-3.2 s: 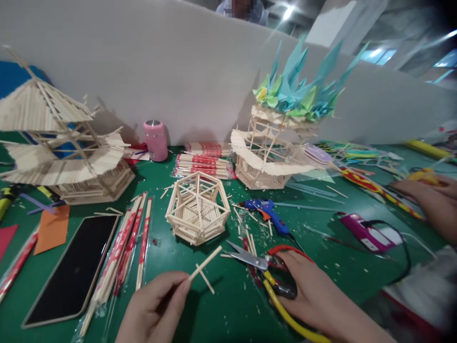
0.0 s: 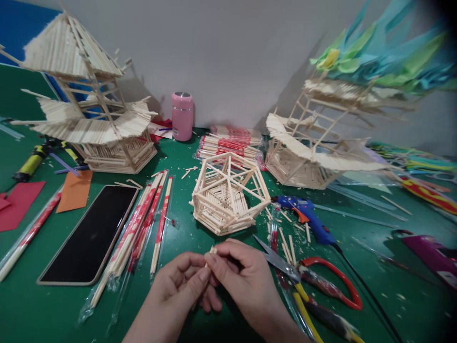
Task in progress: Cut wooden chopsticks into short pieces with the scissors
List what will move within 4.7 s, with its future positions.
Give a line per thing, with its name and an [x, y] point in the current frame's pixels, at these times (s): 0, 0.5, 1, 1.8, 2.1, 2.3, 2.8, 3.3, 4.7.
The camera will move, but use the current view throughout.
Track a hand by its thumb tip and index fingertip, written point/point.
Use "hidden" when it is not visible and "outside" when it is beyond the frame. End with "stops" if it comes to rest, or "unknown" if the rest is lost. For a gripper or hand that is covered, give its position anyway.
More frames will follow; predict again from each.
scissors with red and yellow handles: [301, 280] [301, 280] [301, 280] [302, 283] [300, 280] [321, 284] [293, 306] [288, 312] [341, 297]
wooden chopstick piece: [208, 262] [208, 261] [203, 290] [205, 274] [205, 268] [206, 266] [217, 272] [224, 294] [225, 295]
wooden chopstick piece: [214, 255] [213, 255] [210, 283] [216, 274] [216, 269] [216, 266] [227, 273] hidden [239, 292]
left hand: [213, 264]/[216, 268] [215, 266]/[216, 287] [222, 268]/[220, 284] [218, 270]/[216, 269] [218, 265]/[216, 267] [220, 261]/[219, 268] [230, 277]/[229, 292] [246, 301]/[240, 322] [242, 281]/[240, 292]
right hand: [207, 253]/[209, 271] [205, 256]/[209, 272] [206, 253]/[214, 272] [351, 306]/[330, 280] [328, 285]/[319, 281] [350, 294]/[330, 279] outside/[279, 275] outside/[285, 306] [338, 303]/[318, 275]

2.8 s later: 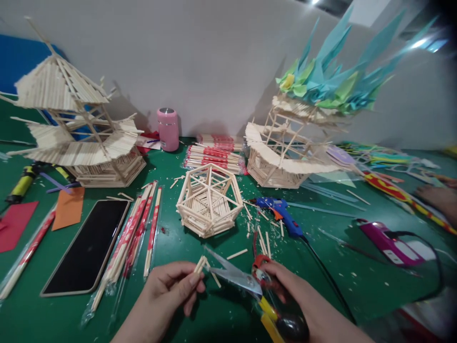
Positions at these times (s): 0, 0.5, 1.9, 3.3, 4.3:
scissors with red and yellow handles: [260, 290] [254, 294] [292, 278] [291, 284] [291, 284]
wooden chopstick piece: [198, 269] [201, 285] [203, 286] [206, 266] [172, 237]
wooden chopstick piece: [201, 268] hidden [209, 281] [210, 265] [192, 263]
left hand: [206, 271]/[207, 284] [216, 288]/[215, 305] [216, 274]/[216, 283] [208, 278]/[213, 287] [175, 250]/[182, 249]
right hand: [271, 325]/[250, 266] [267, 324]/[252, 290] [293, 283]/[282, 263] [206, 243]/[203, 260] [197, 259]/[201, 254]

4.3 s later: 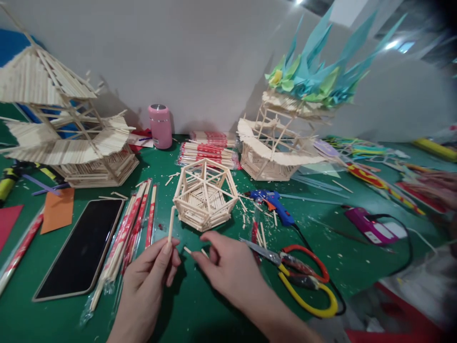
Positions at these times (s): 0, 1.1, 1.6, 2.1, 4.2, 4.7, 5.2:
scissors with red and yellow handles: [284, 265] [303, 264] [270, 269] [230, 276] hidden hidden [228, 274]
wooden chopstick piece: [171, 232] [180, 242] [178, 242] [187, 249] [205, 262] [184, 239] [182, 244]
left hand: [175, 243]/[181, 242] [181, 251]/[189, 258] [179, 252]/[187, 266] [183, 260]/[190, 274] [207, 263]/[214, 283] [190, 242]/[194, 246] [189, 250]/[190, 257]
right hand: [196, 251]/[200, 247] [309, 279]/[298, 252] unknown

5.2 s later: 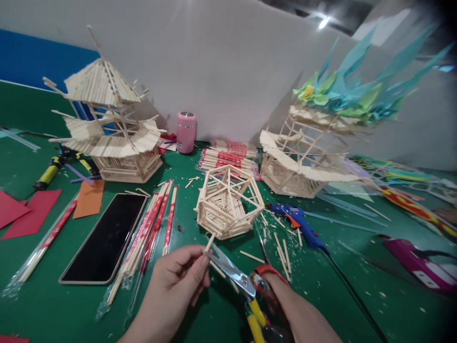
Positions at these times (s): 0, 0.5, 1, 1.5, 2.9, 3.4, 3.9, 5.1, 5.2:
scissors with red and yellow handles: [251, 291] [251, 290] [252, 291] [249, 293] [297, 298] [277, 301] hidden [264, 291] [263, 290]
wooden chopstick piece: [208, 248] [211, 249] [210, 248] [215, 253] [248, 262] [230, 271] hidden [217, 259] [216, 259]
wooden chopstick piece: [218, 270] [218, 270] [218, 270] hidden hidden [197, 256] [210, 239] [219, 250] [219, 250]
left hand: [217, 254]/[214, 263] [212, 256]/[211, 279] [213, 255]/[213, 272] [214, 260]/[214, 283] [217, 271]/[217, 279] [191, 269]/[201, 273] [207, 246]/[202, 242] [219, 256]/[225, 273] [218, 255]/[226, 273]
right hand: [254, 334]/[247, 277] [252, 331]/[248, 281] [254, 339]/[243, 280] outside/[242, 276] [306, 342]/[278, 295] outside/[266, 304] unknown

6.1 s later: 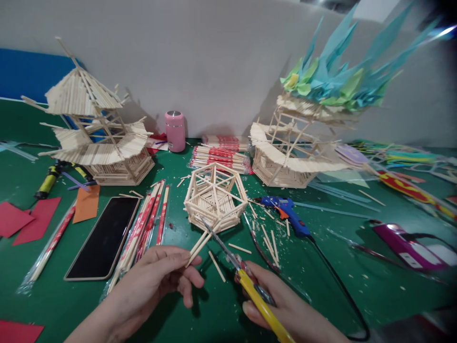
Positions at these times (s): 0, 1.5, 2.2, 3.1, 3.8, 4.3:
scissors with red and yellow handles: [242, 272] [243, 275] [247, 272] [229, 278] [229, 281] [229, 287]
left hand: [197, 251]/[204, 265] [201, 256]/[201, 276] [184, 253]/[189, 247] [189, 256]/[204, 254] [189, 257]/[203, 259] [191, 256]/[200, 263]
right hand: [240, 309]/[232, 287] [243, 306]/[238, 292] [248, 305]/[236, 282] [232, 306]/[225, 272] [231, 312]/[223, 272] [222, 307]/[217, 278]

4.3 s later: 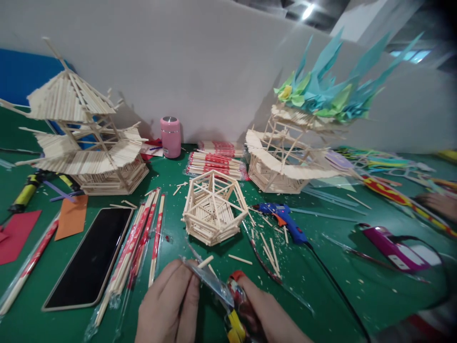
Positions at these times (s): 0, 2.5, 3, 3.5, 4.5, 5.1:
scissors with red and yellow handles: [231, 304] hidden [216, 303] [215, 289] [228, 282] [235, 299]
wooden chopstick piece: [202, 265] hidden hidden [192, 251] [208, 252] [212, 259]

